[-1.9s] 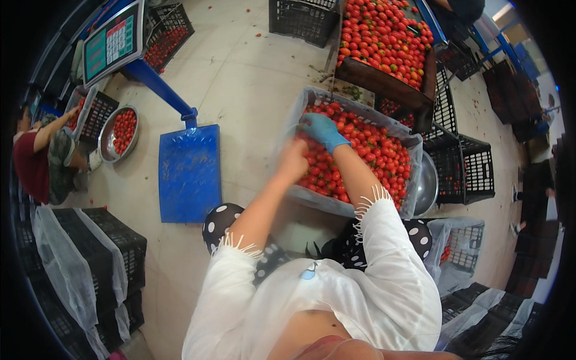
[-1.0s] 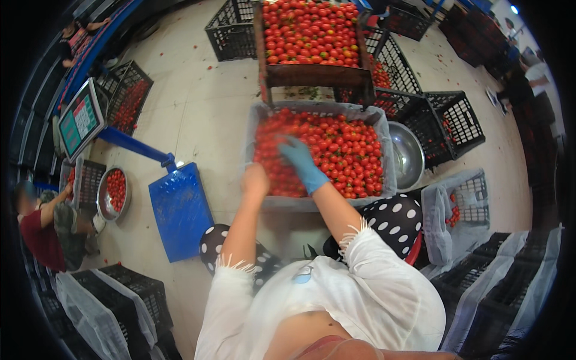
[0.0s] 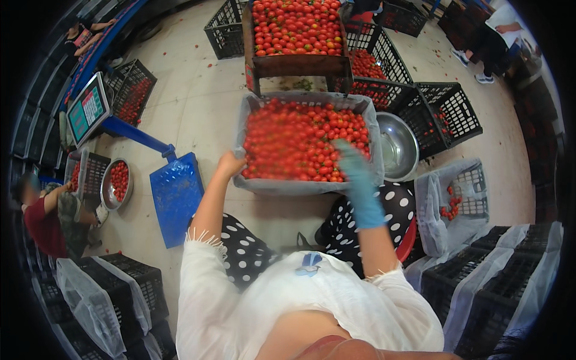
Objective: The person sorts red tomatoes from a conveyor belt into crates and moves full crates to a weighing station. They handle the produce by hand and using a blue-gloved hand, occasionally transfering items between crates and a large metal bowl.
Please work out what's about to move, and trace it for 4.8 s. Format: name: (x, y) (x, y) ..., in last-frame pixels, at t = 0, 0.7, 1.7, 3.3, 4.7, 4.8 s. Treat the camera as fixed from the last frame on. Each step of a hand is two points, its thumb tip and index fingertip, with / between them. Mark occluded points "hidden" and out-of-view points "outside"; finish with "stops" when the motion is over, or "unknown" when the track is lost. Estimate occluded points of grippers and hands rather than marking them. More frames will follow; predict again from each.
black crate with white liner: (308, 144) (315, 144) (222, 167) (196, 175) (158, 188) (158, 188)
black crate with white liner: (452, 203) (452, 203) (452, 203) (466, 214) (481, 157) (464, 156)
left hand: (246, 158)/(238, 153) (247, 172)/(245, 170) (159, 213)/(156, 216) (180, 145)/(174, 128) (368, 91)/(343, 44) (360, 81)/(330, 46)
right hand: (349, 163)/(349, 148) (272, 191)/(272, 188) (285, 150)/(291, 155) (457, 226)/(455, 216) (460, 240)/(462, 232) (459, 248)/(460, 238)

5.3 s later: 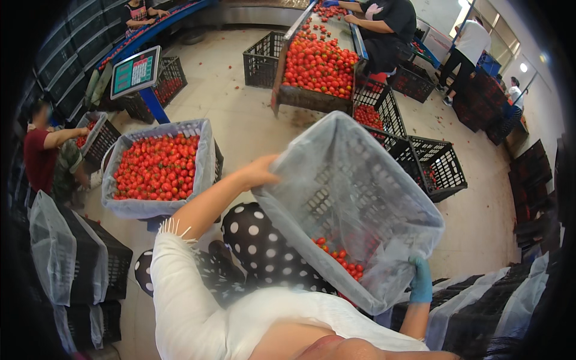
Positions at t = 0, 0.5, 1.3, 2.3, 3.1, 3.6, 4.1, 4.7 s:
black crate with white liner: (349, 211) (305, 173) (300, 160) (299, 193) (305, 164) (309, 164) (304, 158) (304, 158)
left hand: (281, 182)/(290, 163) (237, 167)/(243, 159) (235, 160)/(236, 151) (270, 179)/(278, 162) (255, 123)/(252, 119) (257, 115)/(259, 115) (235, 165)/(236, 166) (231, 177)/(233, 179)
right hand: (413, 260)/(412, 253) (374, 178)/(369, 175) (356, 176)/(353, 175) (324, 184)/(326, 171) (377, 151)/(377, 151) (379, 141)/(377, 142) (372, 195)/(364, 196) (379, 204)/(375, 203)

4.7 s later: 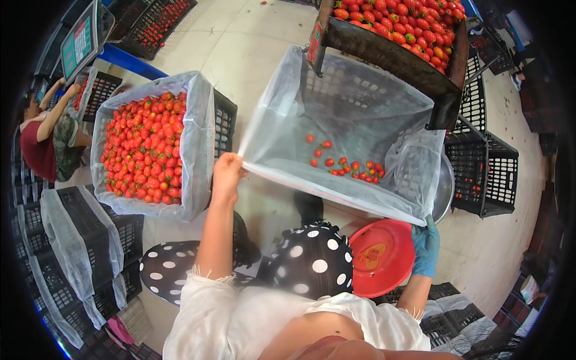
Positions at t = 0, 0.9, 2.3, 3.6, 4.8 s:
dark metal chute gate: (392, 61) (392, 61) (392, 61) (404, 56) (398, 94)
left hand: (240, 156)/(243, 157) (274, 146)/(274, 130) (289, 164)/(291, 162) (317, 114)/(311, 95) (372, 94)/(375, 61)
right hand: (429, 217)/(424, 210) (423, 193)/(431, 183) (370, 187)/(371, 183) (418, 82)/(434, 53) (401, 48)/(422, 33)

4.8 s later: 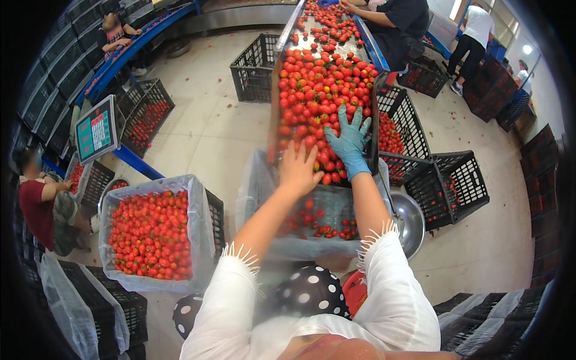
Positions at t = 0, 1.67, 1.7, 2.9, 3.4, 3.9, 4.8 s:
left hand: (319, 171)/(314, 146) (302, 200)/(305, 167) (301, 202)/(306, 169) (287, 184)/(289, 169) (288, 186)/(290, 172) (311, 150)/(311, 132) (313, 195)/(314, 173)
right hand: (331, 128)/(343, 109) (331, 135)/(337, 116) (335, 122)/(342, 105) (288, 153)/(288, 149) (393, 91)/(401, 82) (339, 102)/(352, 88) (300, 85)/(306, 74)

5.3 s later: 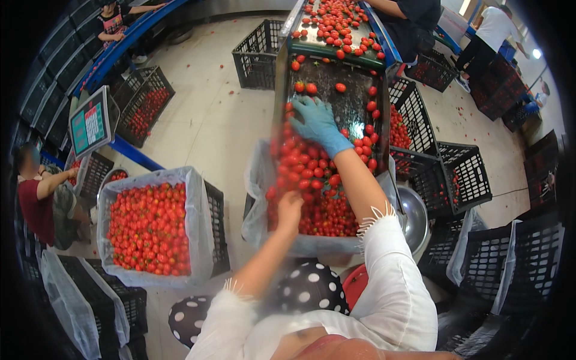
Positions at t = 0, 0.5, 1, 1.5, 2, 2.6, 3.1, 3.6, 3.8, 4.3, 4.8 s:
black crate with white liner: (320, 209) (323, 208) (314, 222) (315, 216) stops
dark metal chute gate: (326, 166) (326, 166) (333, 155) (327, 128) (328, 131) hidden hidden hidden hidden hidden hidden
left hand: (300, 200)/(300, 193) (306, 242)/(313, 234) (298, 264)/(302, 257) (266, 255)/(274, 231) (200, 320)/(194, 299) outside outside outside outside outside outside
right hand: (292, 120)/(295, 102) (317, 214)/(316, 203) (326, 160)/(319, 148) (332, 126)/(337, 114) (293, 247)/(283, 245) (305, 204)/(300, 194) (157, 329)/(146, 322) (141, 321)/(135, 317) (152, 350)/(145, 349) outside outside/(203, 354)

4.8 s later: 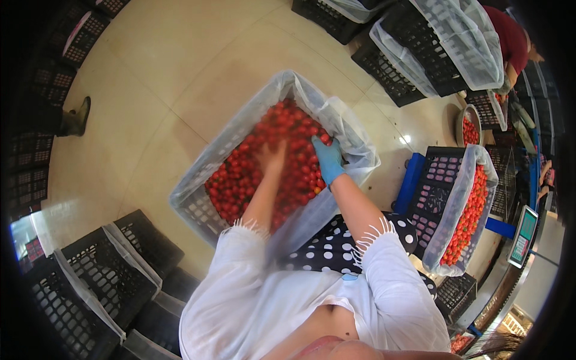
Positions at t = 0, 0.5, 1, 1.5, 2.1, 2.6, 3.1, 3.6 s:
double handful of red tomatoes: hidden (302, 154) (283, 172) (427, 189) hidden hidden hidden hidden
left hand: (282, 141)/(263, 144) (292, 146)/(282, 144) (274, 162)/(275, 156) (426, 191)/(431, 172) (434, 160)/(433, 146) (277, 128)/(259, 124) (281, 127)/(261, 119) (294, 133)/(282, 129)
right hand: (316, 137)/(328, 136) (308, 139)/(320, 137) (282, 159)/(286, 156) (428, 192)/(429, 174) (476, 219)/(481, 212) (311, 136)/(315, 134) (314, 135)/(321, 133) (305, 130)/(305, 132)

